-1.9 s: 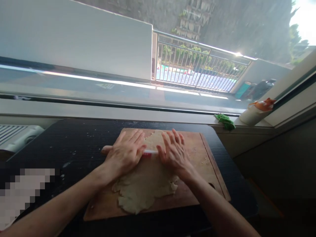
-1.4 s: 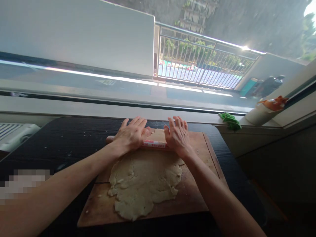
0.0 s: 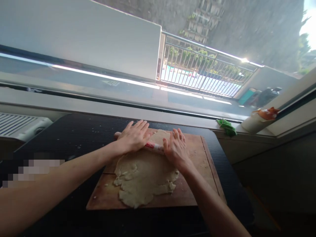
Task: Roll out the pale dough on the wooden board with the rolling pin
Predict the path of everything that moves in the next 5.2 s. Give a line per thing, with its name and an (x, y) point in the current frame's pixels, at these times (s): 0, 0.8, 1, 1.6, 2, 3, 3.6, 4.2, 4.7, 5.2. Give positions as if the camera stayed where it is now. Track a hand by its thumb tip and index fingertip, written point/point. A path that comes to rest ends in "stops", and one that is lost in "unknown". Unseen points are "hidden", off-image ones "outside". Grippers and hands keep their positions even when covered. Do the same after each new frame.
wooden rolling pin with red and white label: (151, 145) (143, 158) (137, 175) (142, 157) (141, 161) (144, 154) (147, 147) (150, 140) (148, 147) (149, 143)
left hand: (149, 135)/(147, 126) (135, 143)/(134, 132) (129, 167)/(133, 149) (136, 150)/(135, 135) (135, 158)/(134, 139) (143, 142)/(141, 130) (145, 138)/(141, 127) (148, 128)/(144, 121) (147, 132)/(147, 124) (148, 133)/(148, 124)
right hand: (166, 142)/(171, 134) (158, 155)/(164, 144) (153, 178)/(158, 158) (158, 157)/(165, 144) (158, 164)/(164, 149) (161, 146)/(165, 137) (163, 139)/(165, 135) (165, 128)/(168, 124) (163, 131)/(165, 126) (164, 133)/(166, 126)

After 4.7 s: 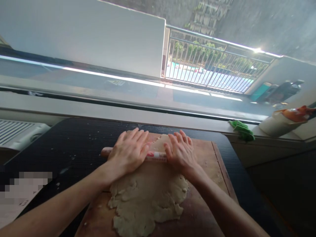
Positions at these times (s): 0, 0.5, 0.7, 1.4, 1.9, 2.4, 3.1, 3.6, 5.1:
wooden rolling pin with red and white label: (150, 155) (151, 151) (153, 143) (143, 174) (139, 195) (142, 187) (137, 213) (139, 206) (160, 148)
left hand: (149, 139)/(150, 128) (150, 139)/(150, 128) (154, 128)/(149, 120) (137, 163)/(137, 146) (135, 186)/(137, 160) (136, 185)/(141, 162) (132, 210)/(136, 176) (128, 213)/(135, 181) (156, 135)/(155, 127)
right hand: (167, 138)/(169, 130) (169, 139)/(171, 130) (171, 130)/(176, 123) (164, 167)/(168, 156) (163, 192)/(170, 167) (165, 197)/(173, 172) (162, 228)/(168, 192) outside/(170, 202) (179, 136)/(182, 129)

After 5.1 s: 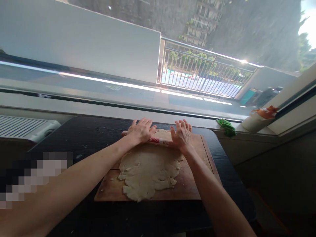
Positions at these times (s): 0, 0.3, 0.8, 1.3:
wooden rolling pin with red and white label: (157, 140) (155, 143) (158, 134) (158, 133)
left hand: (153, 130)/(152, 124) (154, 133)/(152, 126) (158, 126)/(158, 123) (159, 122)/(158, 122)
right hand: (172, 130)/(174, 125) (165, 139)/(168, 130) (172, 125)/(174, 123) (175, 120)/(175, 120)

